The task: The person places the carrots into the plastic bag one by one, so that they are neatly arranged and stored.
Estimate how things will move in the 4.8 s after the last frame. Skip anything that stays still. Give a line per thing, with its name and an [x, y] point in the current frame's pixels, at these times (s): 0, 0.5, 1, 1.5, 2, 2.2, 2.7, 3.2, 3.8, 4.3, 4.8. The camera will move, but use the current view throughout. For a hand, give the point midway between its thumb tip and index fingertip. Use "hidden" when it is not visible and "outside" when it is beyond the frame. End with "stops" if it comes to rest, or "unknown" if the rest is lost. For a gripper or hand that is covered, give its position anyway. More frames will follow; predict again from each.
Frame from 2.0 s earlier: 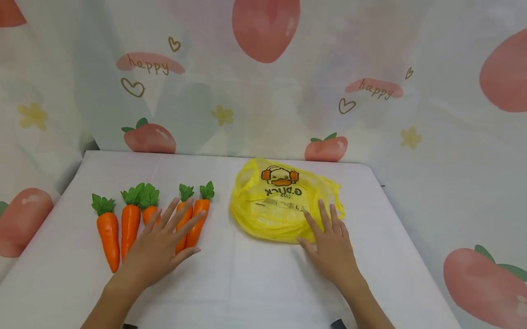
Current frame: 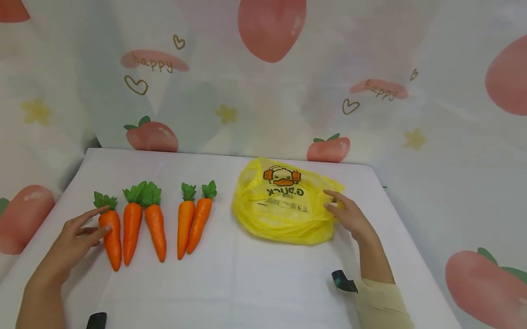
orange toy carrot with green leaves: [110, 232] [112, 231] [112, 231] [111, 223] [136, 197] [156, 193] [191, 184] [216, 186] [247, 191] [268, 199] [274, 202]
left hand: [121, 215] [127, 221] [128, 222] [124, 215] [151, 194] [168, 189] [204, 183] [229, 185] [261, 190] [283, 196] [289, 199]
right hand: [333, 198] [326, 198] [324, 199] [323, 200] [321, 200] [320, 200] stops

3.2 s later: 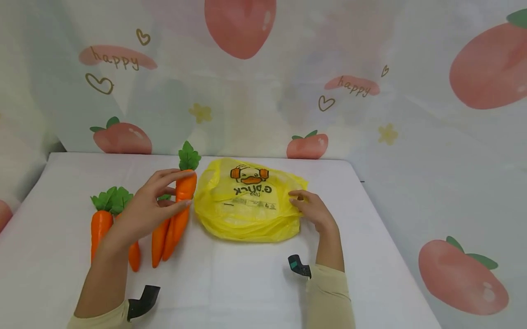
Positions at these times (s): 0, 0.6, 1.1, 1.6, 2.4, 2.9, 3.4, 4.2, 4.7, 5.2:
orange toy carrot with green leaves: [184, 191] [219, 194] [243, 201] [251, 202] [262, 196] [268, 194] stops
left hand: [203, 188] [236, 191] [260, 196] [268, 198] [277, 191] [283, 188] [285, 190] [285, 190] [282, 190] [274, 189]

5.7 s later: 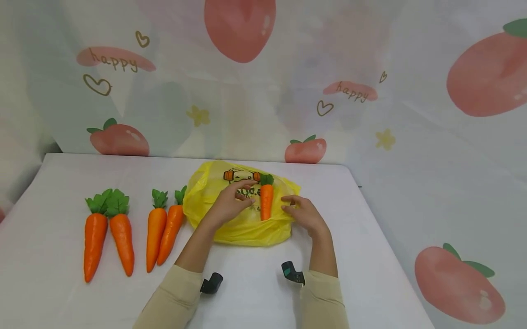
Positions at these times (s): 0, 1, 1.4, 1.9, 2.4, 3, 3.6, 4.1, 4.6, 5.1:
left hand: [266, 191] [250, 198] [243, 203] [229, 212] [214, 220] [180, 221] [144, 221] [109, 224] [98, 227] [107, 230]

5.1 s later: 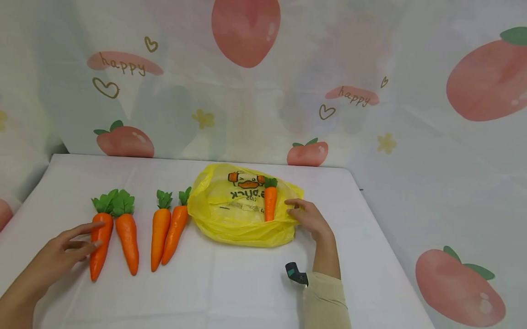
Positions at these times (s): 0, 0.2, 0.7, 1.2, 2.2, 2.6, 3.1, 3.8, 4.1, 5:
orange toy carrot with green leaves: [100, 236] [100, 236] [101, 236] [100, 232] [133, 215] [159, 208] [180, 199] [217, 198] [230, 201] [244, 204]
left hand: [112, 230] [115, 232] [116, 235] [115, 232] [150, 217] [173, 210] [196, 203] [231, 205] [243, 208] [256, 209]

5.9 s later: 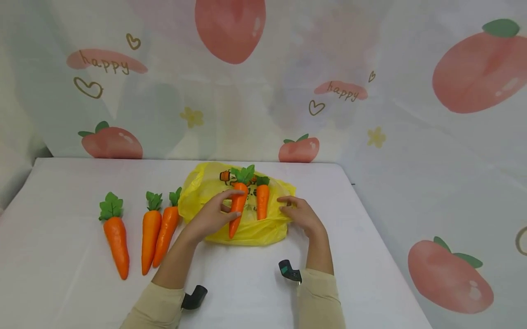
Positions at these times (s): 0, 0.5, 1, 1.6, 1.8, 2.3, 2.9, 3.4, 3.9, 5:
orange toy carrot with green leaves: [238, 202] [244, 202] [243, 207] [247, 200] stops
left hand: [253, 204] [259, 203] [257, 206] [261, 199] [262, 197] [263, 196] [263, 197] [263, 197] [262, 197] [252, 195]

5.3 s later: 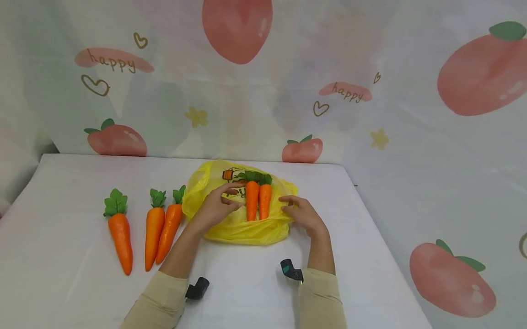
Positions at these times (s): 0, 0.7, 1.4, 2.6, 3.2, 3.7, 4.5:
left hand: [252, 195] [241, 197] [230, 205] [187, 225] [152, 218] [137, 217] [127, 220]

